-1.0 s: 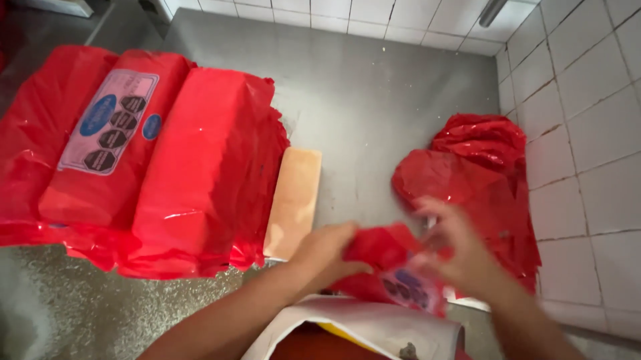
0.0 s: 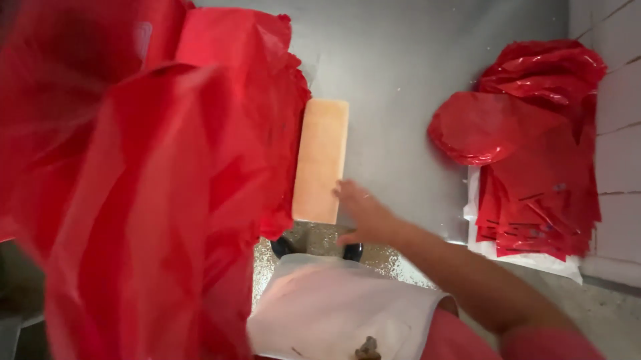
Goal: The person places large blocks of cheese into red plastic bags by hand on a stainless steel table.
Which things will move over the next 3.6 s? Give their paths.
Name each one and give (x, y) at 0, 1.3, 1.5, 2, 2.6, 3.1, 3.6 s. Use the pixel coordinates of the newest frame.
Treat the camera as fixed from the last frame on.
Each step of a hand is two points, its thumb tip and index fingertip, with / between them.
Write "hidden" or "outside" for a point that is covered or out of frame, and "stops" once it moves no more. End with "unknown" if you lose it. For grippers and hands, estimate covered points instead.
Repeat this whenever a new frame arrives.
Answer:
pale yellow cheese block: (320, 160) (364, 157) (390, 192) (412, 146) (390, 149) (378, 171) (456, 211)
red plastic bag: (140, 205) (173, 194) (230, 181) (243, 145) (233, 153) (215, 184) (351, 89)
left hand: (252, 277)/(224, 239) (294, 247)/(281, 235) (386, 225)/(369, 225) (398, 122)/(375, 111) (356, 126)/(339, 128) (336, 159)/(321, 156) (415, 231)/(426, 183)
right hand: (338, 244)/(334, 191) (384, 191)/(374, 190) (411, 198)/(384, 213) (435, 134)/(439, 117) (426, 210)/(423, 207) (428, 274)/(410, 251) (433, 135)/(434, 130)

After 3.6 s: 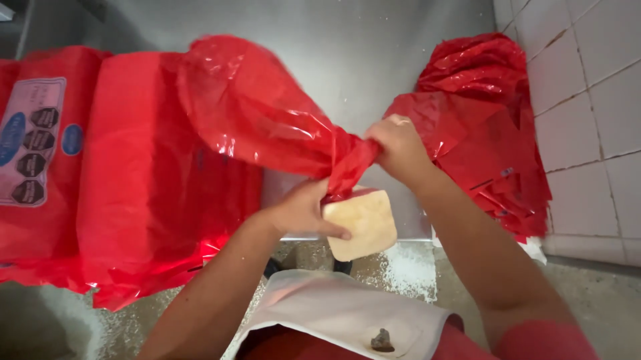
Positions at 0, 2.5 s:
red plastic bag: (270, 115) (156, 128)
left hand: (346, 244)/(353, 194) (200, 258)/(138, 180)

